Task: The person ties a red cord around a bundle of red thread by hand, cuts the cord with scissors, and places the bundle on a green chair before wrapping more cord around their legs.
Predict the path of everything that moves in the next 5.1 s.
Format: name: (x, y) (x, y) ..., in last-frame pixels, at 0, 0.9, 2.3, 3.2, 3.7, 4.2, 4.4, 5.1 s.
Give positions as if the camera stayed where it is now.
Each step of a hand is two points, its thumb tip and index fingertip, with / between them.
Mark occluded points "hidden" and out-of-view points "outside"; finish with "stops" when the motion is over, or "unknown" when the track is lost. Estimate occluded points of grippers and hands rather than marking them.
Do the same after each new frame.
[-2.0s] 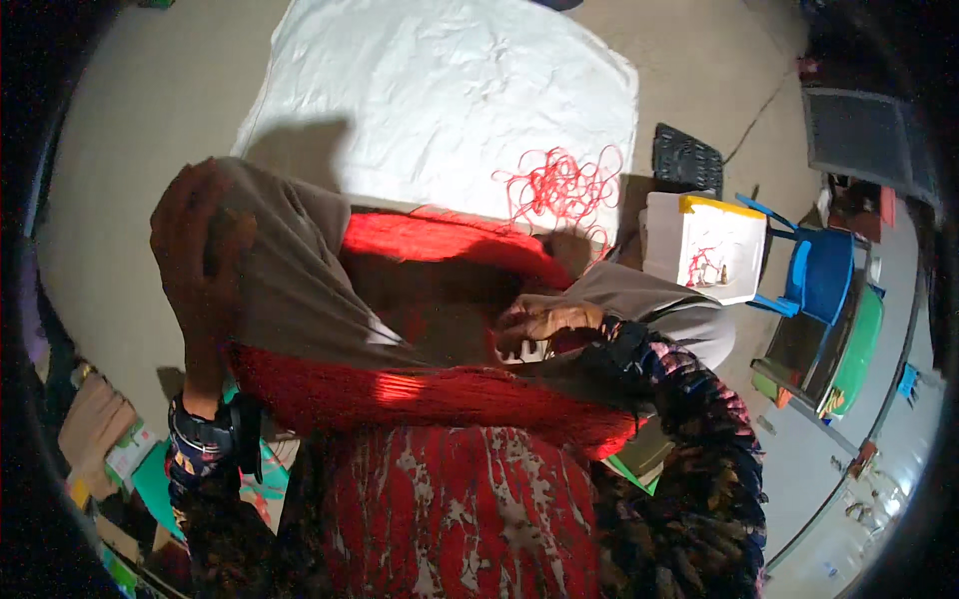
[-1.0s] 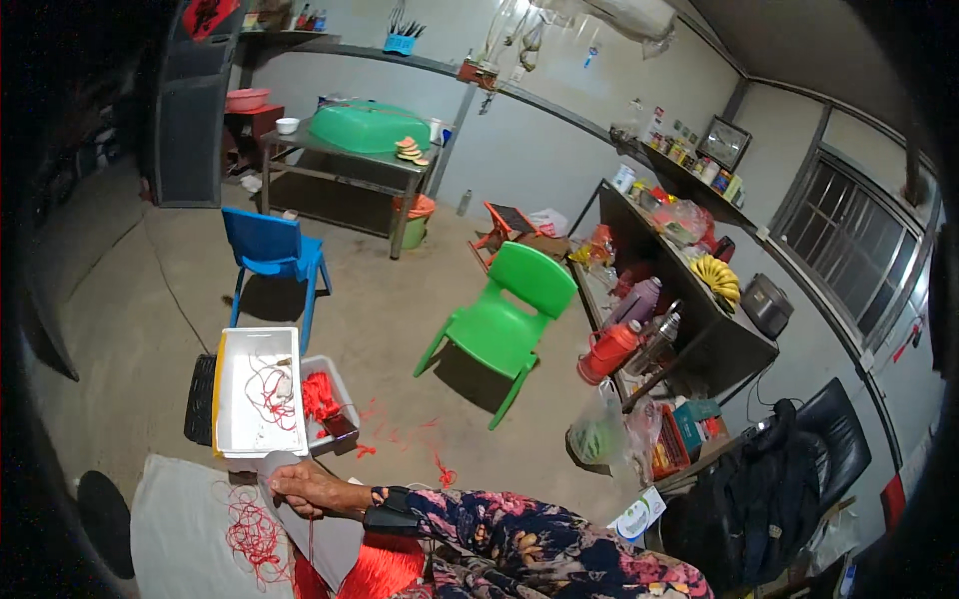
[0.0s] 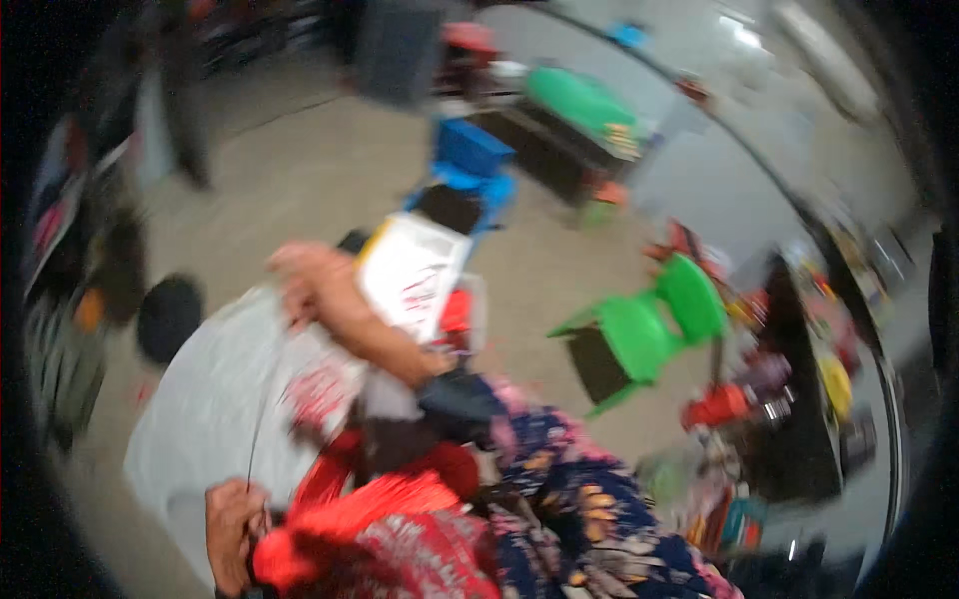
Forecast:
long red cord: (262, 407) (106, 478) (237, 395) hidden (194, 494) (117, 507) (145, 489) (266, 436)
right hand: (289, 248)/(274, 263) (124, 277)/(121, 297) (509, 251)/(497, 255) outside (228, 294)/(225, 286) (140, 490)/(143, 497) (224, 362)/(229, 368) (511, 233)/(512, 246)

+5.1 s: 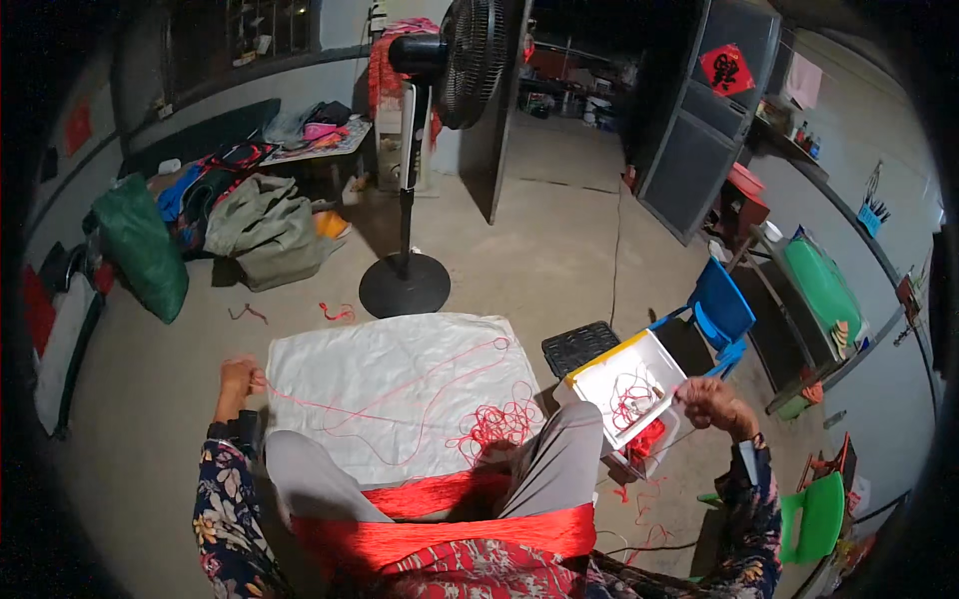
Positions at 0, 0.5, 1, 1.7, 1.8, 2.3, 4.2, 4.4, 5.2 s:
long red cord: (450, 428) (398, 339) (365, 283) (363, 315) (379, 379) (318, 365) (354, 258) (401, 355) (358, 383)
left hand: (244, 358)/(250, 362) (375, 332)/(404, 332) (159, 420)/(161, 429) (177, 392)/(182, 405) (221, 391)/(225, 401) (288, 347)/(296, 356) (143, 439)/(149, 450) (215, 413)/(217, 420) (194, 383)/(205, 391)
right hand: (685, 388)/(681, 397) (408, 237)/(392, 252) (532, 186)/(526, 189) (510, 276)/(511, 272) (487, 329)/(497, 328) (349, 391)/(339, 392) (536, 147)/(538, 158) (519, 249)/(527, 244) (504, 369)/(503, 372)

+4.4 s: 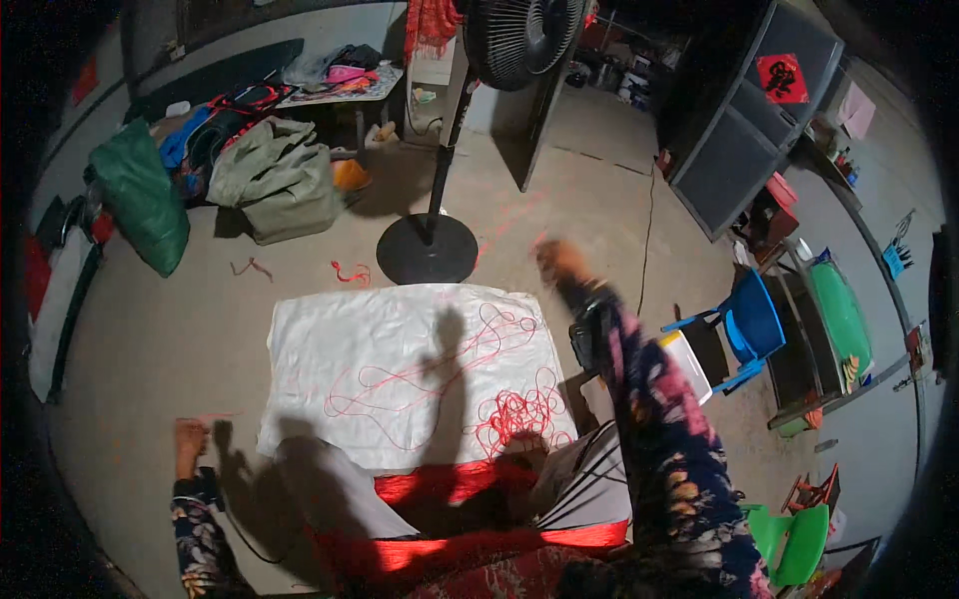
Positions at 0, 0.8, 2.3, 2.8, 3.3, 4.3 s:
long red cord: (405, 359) (361, 391) (347, 289) (362, 399) (301, 381) (447, 420)
left hand: (197, 422)/(199, 428) (176, 396)/(189, 404) (153, 445)/(157, 455) (215, 440)/(215, 455) (245, 353)/(254, 369) (356, 340)/(355, 368)
right hand: (529, 251)/(536, 246) (507, 373)/(505, 374) (551, 162)/(541, 162) (460, 315)/(469, 312) (347, 398)/(337, 399) (628, 329)/(629, 344)

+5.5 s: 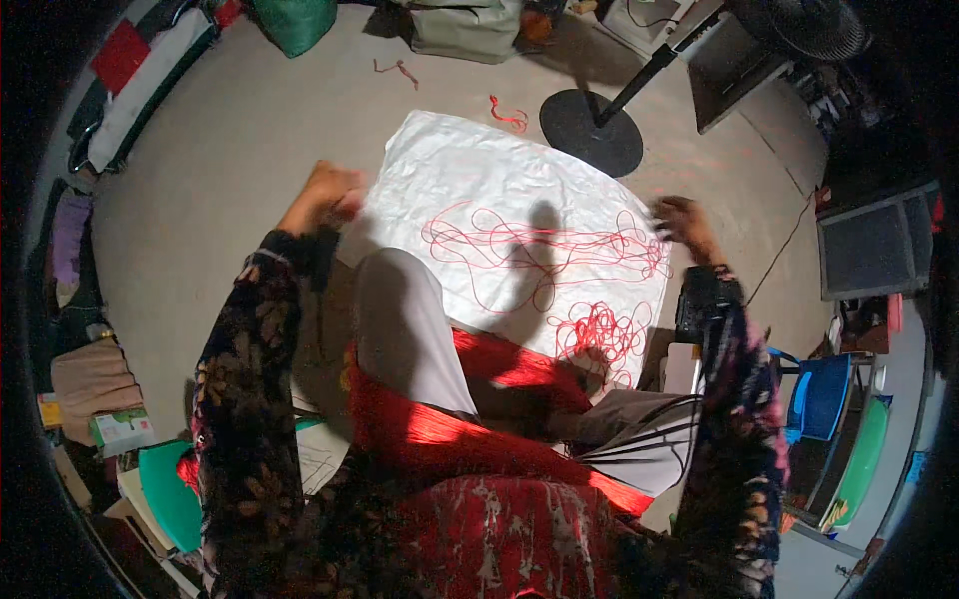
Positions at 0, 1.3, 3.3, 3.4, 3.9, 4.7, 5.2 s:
long red cord: (517, 247) (656, 324) (450, 136) (432, 140) (461, 164) (625, 301) (663, 64)
left hand: (377, 177)/(368, 193) (422, 101)/(435, 110) (452, 77)/(458, 88) (397, 75)/(405, 84) (263, 111)/(271, 109) (698, 169)/(682, 193) (298, 132)/(305, 138)
right hand: (677, 213)/(670, 211) (784, 492)/(774, 496) (481, 175)/(464, 173) (480, 172)/(460, 181) (650, 245)/(642, 248) (895, 325)/(880, 285) (905, 190)/(899, 178)

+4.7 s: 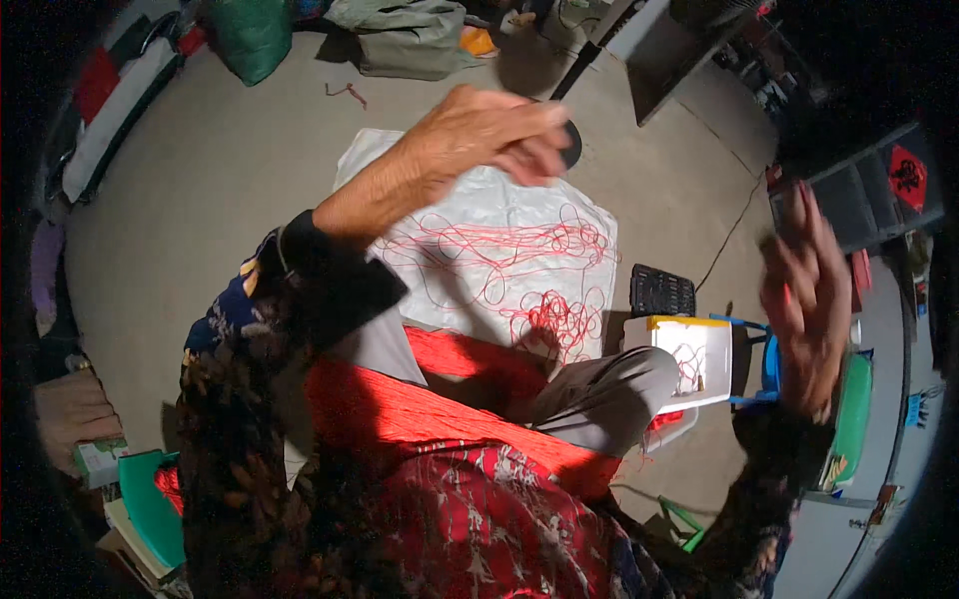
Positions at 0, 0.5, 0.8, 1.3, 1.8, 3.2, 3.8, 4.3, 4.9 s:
long red cord: (517, 240) (526, 36) (523, 128) (419, 152) (507, 236) (494, 227) (406, 184) (503, 254) (605, 91)
left hand: (553, 106)/(556, 138) (237, 129)/(242, 138) (229, 171)/(232, 179) (416, 121)/(415, 139) (302, 134)/(309, 143) (305, 189)/(303, 197) (287, 128)/(296, 135) (284, 138)/(292, 144) (582, 18)/(602, 71)
right hand: (818, 216)/(794, 188) (823, 118)/(814, 108) (777, 171)/(777, 164) (421, 173)/(412, 179) (699, 357)/(690, 366) (636, 212)/(630, 207) (523, 229)/(511, 228) (716, 391)/(702, 393) outside

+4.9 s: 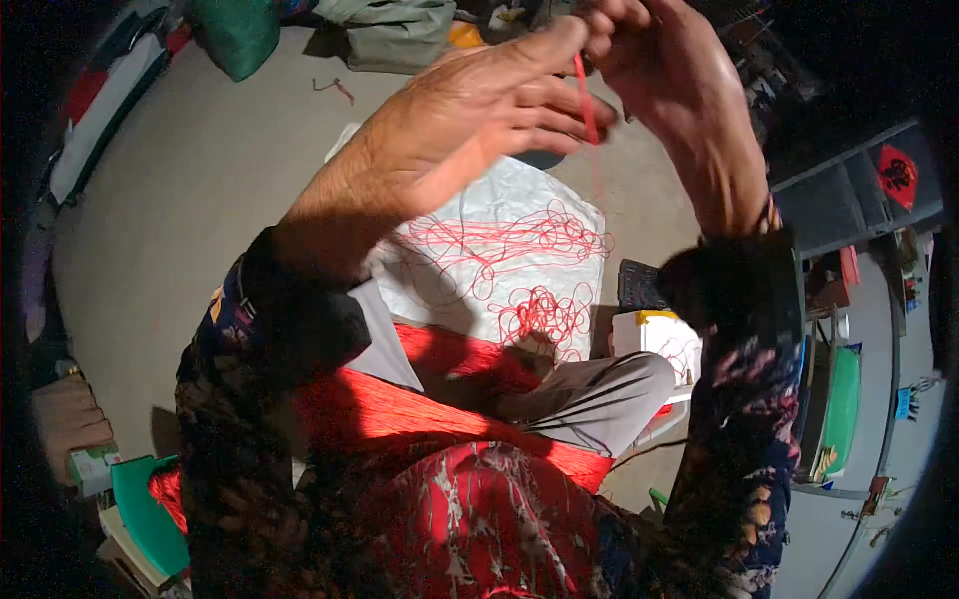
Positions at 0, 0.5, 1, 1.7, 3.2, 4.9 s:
long red cord: (586, 97) (427, 95) (402, 205) (469, 259) (463, 88) (561, 242)
left hand: (565, 23)/(582, 74) (153, 209)/(151, 221) (351, 157)/(354, 163) (248, 162)/(256, 166) (152, 186)/(155, 194) (417, 127)/(416, 143)
right hand: outside (733, 101)/(726, 103) (434, 192)/(427, 187) (701, 344)/(696, 357) (750, 120)/(741, 118) (785, 303)/(751, 315)

